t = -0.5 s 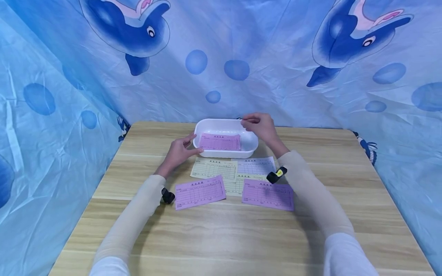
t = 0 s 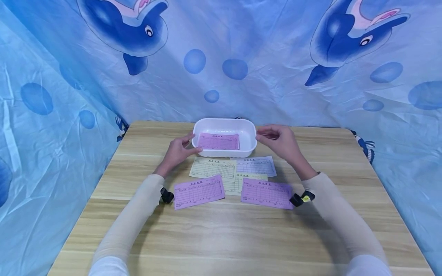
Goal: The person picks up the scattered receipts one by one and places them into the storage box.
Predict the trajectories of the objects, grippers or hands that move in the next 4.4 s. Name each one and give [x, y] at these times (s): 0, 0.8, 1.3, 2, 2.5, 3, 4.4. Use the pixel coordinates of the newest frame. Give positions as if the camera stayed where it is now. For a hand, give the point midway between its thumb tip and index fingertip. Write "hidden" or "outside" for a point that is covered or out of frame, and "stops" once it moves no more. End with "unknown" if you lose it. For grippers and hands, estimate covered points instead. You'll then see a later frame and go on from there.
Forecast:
pink receipt: [267, 193] [267, 193] [267, 193] [265, 194] [265, 194] [268, 190] [260, 155]
right hand: [254, 134] [282, 169] [286, 184] [284, 189] [283, 193] [287, 185] [279, 151]

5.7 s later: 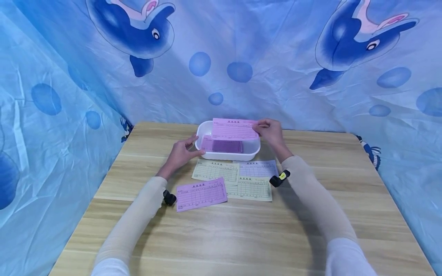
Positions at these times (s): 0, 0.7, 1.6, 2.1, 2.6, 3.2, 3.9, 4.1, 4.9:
pink receipt: [235, 129] [225, 138] [223, 143] stops
right hand: [251, 125] [238, 130] [240, 127] [240, 134] [228, 162] [219, 178] [216, 182] stops

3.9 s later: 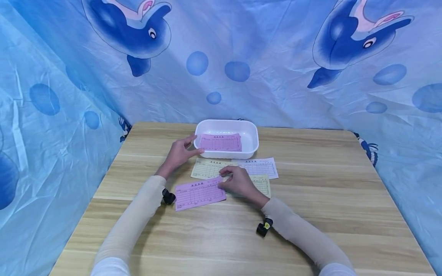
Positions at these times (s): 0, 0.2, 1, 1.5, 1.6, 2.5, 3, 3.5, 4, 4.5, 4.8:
pink receipt: [200, 194] [201, 194] [202, 191] [205, 186] [207, 184] [217, 152] [223, 135] [223, 133] [221, 135] [218, 139] [220, 142]
right hand: [215, 181] [214, 182] [215, 181] [220, 174] [222, 173] [236, 144] [241, 128] [238, 126] [234, 128] [231, 131] [233, 128]

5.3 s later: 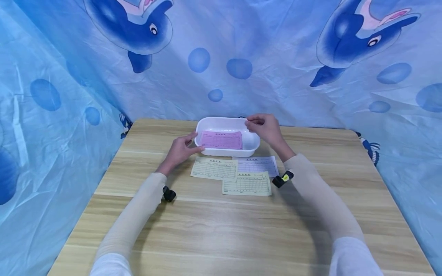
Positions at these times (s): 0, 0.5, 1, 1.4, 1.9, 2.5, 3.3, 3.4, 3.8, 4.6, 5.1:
yellow receipt: [214, 168] [214, 168] [214, 168] [214, 168] [214, 168] [213, 169] [215, 173] [215, 173] [219, 171] [223, 157] [225, 142]
right hand: [243, 121] [238, 145] [236, 161] [234, 163] [231, 163] [230, 165] [231, 163] [231, 163] [235, 160] [241, 147] [244, 132]

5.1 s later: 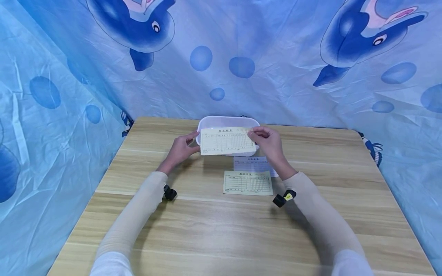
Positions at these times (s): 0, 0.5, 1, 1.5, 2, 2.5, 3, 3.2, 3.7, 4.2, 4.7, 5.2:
yellow receipt: [227, 141] [230, 126] [228, 124] [224, 129] [222, 134] [220, 138] stops
right hand: [246, 132] [247, 118] [245, 117] [238, 123] [235, 127] [237, 125] [245, 122] [250, 125] [262, 145] [266, 165] [267, 175] [266, 177]

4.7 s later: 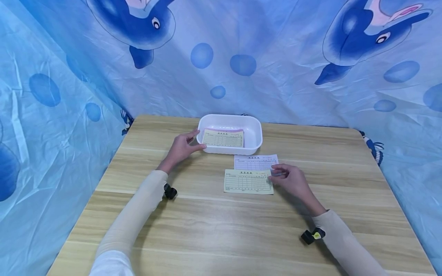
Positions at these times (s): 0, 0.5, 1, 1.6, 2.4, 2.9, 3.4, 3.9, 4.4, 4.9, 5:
yellow receipt: [248, 182] [248, 182] [249, 182] [248, 179] [247, 168] [245, 152] [243, 137] [238, 124] [233, 121] [226, 125] [225, 126]
right hand: [267, 174] [267, 177] [267, 177] [266, 176] [267, 166] [265, 150] [263, 133] [257, 121] [251, 118] [242, 122] [241, 122]

